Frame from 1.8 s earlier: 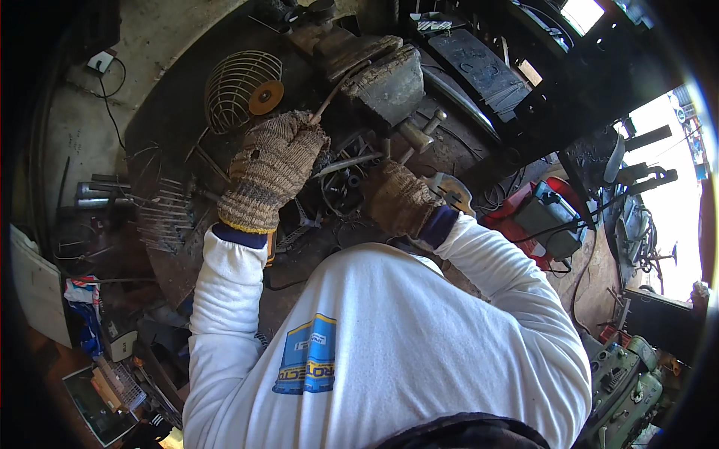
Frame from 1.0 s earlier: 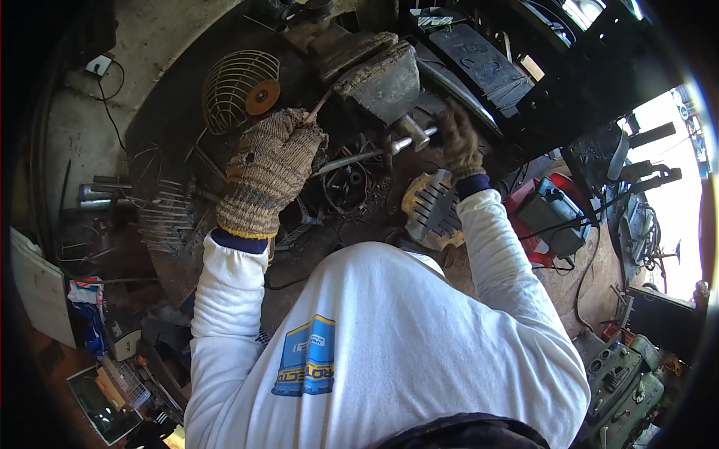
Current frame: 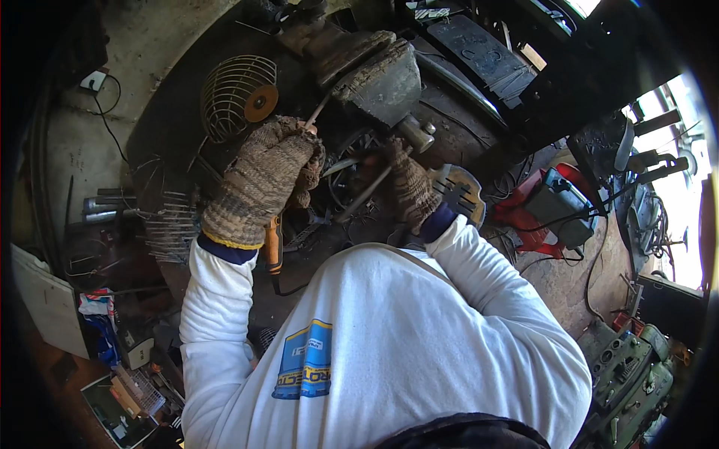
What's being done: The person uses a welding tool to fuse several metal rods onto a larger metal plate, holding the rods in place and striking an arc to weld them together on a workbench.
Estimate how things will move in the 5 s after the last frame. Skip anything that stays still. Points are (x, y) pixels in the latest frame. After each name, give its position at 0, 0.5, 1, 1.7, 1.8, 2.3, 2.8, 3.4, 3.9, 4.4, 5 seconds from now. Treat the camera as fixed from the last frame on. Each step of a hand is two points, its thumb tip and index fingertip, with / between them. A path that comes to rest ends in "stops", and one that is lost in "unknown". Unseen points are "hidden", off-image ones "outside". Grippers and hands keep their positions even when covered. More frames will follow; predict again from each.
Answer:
curved thin metal rod: (318, 112) (307, 124) (321, 105) (323, 105) (322, 108) (324, 108) (320, 109) (295, 150) (236, 262) (218, 319) (214, 271)
steel vise handle: (366, 192) (363, 176) (353, 180) (367, 187) (367, 192) (369, 203) (362, 184) (424, 143) stops
left hand: (313, 130)/(316, 135) (297, 118)/(313, 137) (312, 111)/(327, 125) (317, 116)/(328, 125) (316, 119)/(325, 127) (313, 121)/(325, 126) (311, 119)/(323, 127) (263, 176)/(299, 184) (211, 301)/(227, 283) (187, 314)/(192, 309) (148, 287)/(150, 277)
right hand: (392, 151)/(372, 146) (373, 198)/(346, 150) (388, 151)/(398, 122) (383, 145)/(418, 73) (380, 144)/(417, 77) (384, 147)/(403, 88) (384, 139)/(408, 85) (352, 174)/(329, 159) (268, 227)/(259, 211) (254, 314)/(236, 303) (233, 277)/(229, 265)

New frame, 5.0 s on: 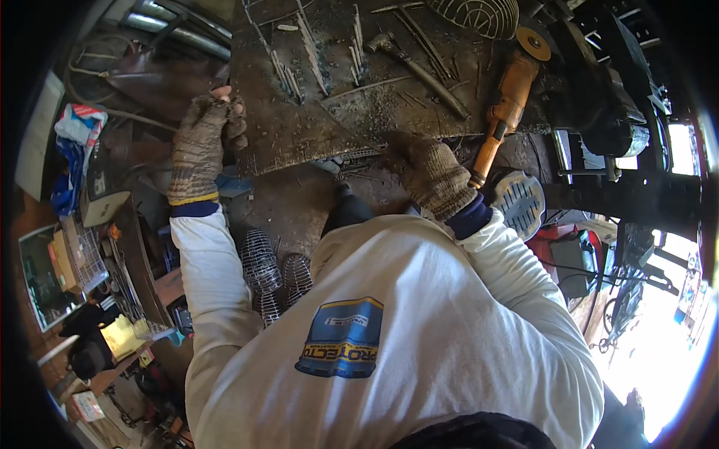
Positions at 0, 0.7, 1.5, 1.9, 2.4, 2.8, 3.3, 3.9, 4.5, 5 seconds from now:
curved thin metal rod: (357, 134) (317, 99) (299, 88) (302, 87) (298, 79) (292, 77) (290, 78) (288, 78) (287, 81) (283, 84)
left hand: (225, 99)/(230, 89) (269, 55)/(287, 46) (280, 59)/(296, 56) (280, 57)/(293, 51) (277, 50)/(286, 47) (279, 36)/(283, 43) (278, 39)/(284, 44) (278, 37)/(283, 42) (273, 37)/(279, 41) (270, 40)/(275, 42)
right hand: (391, 157)/(387, 140) (330, 114)/(344, 96) (324, 115)/(335, 102) (333, 116)/(349, 94) (333, 107)/(343, 98) (327, 104)/(329, 105) (323, 104)/(321, 109) (324, 104)/(323, 111) (369, 137)/(367, 138) (360, 122)/(353, 125)

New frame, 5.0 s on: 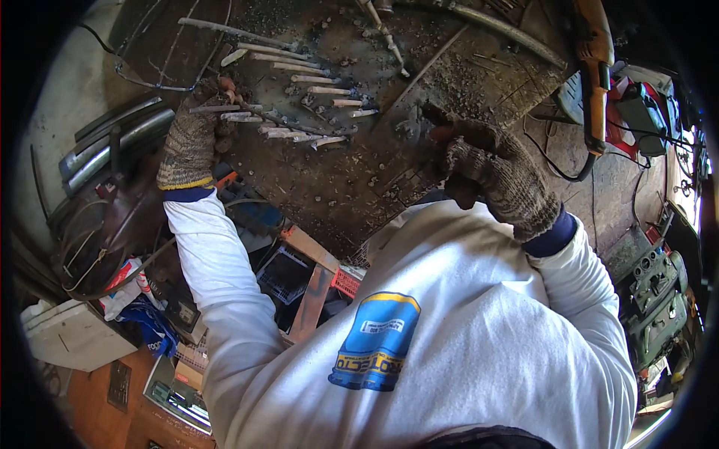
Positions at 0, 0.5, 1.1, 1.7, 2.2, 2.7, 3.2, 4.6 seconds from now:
curved thin metal rod: (286, 122) (266, 114) (251, 98) hidden hidden hidden hidden (286, 100)
left hand: (223, 92)/(230, 87) (215, 88)/(224, 86) (205, 81)/(215, 78) (208, 118)/(196, 116) (448, 192)/(432, 183) (460, 221)/(445, 213) (428, 267)/(415, 265) (231, 85)/(224, 71)
right hand: (454, 152)/(431, 141) (515, 153)/(494, 126) (581, 173)/(571, 152) (677, 169)/(671, 158) unknown

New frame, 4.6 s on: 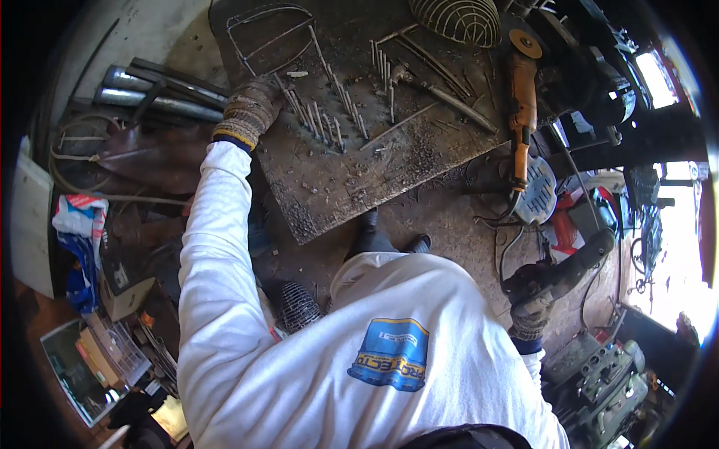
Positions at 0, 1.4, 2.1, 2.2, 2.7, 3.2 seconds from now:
curved thin metal rod: (309, 125) (302, 118) (297, 137) (295, 136) (309, 129) (310, 127)
welding electrode holder with electrode: (573, 267) (519, 257) (476, 244) (474, 242) (476, 233) (474, 233)
left hand: (283, 93)/(283, 82) (278, 84)/(281, 85) (282, 89)/(284, 92) (281, 88)/(283, 92) (296, 80)/(297, 88) (292, 80)/(294, 86)
right hand: (544, 281)/(547, 259) (475, 275)/(477, 261) (456, 262)/(464, 247) (454, 261)/(462, 248) (460, 257)/(466, 243) (456, 258)/(461, 240)

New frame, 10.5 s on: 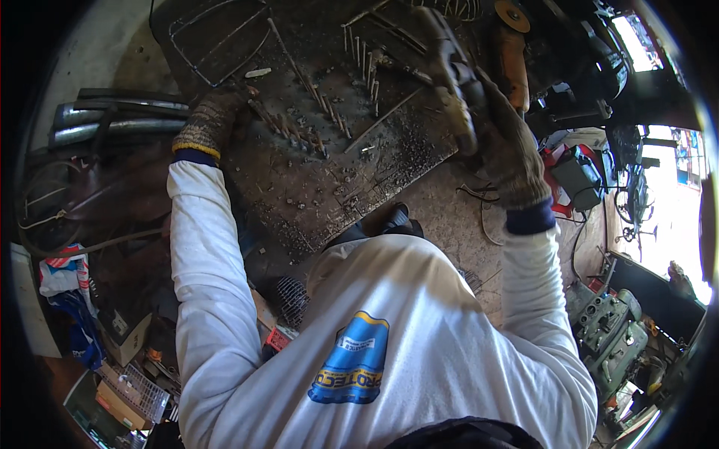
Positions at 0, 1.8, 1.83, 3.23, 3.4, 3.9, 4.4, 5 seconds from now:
curved thin metal rod: (286, 129) (290, 123) (292, 123) (271, 121) (273, 119) (271, 122) hidden hidden
welding electrode holder with electrode: (449, 76) (454, 232) (449, 231) (400, 218) (398, 216) (394, 216) (394, 215) (399, 222)
left hand: (253, 95)/(251, 97) (237, 90)/(246, 83) (237, 91)/(247, 83) (231, 86)/(234, 91) (233, 85)/(236, 91) (230, 88)/(235, 94) (228, 91)/(232, 95) (225, 91)/(229, 96)
right hand: (468, 126)/(477, 85) (444, 252)/(454, 229) (436, 252)/(446, 231) (384, 255)/(400, 212) (384, 252)/(400, 211) (383, 249)/(399, 209) (402, 230)/(387, 227) (394, 247)/(409, 217)

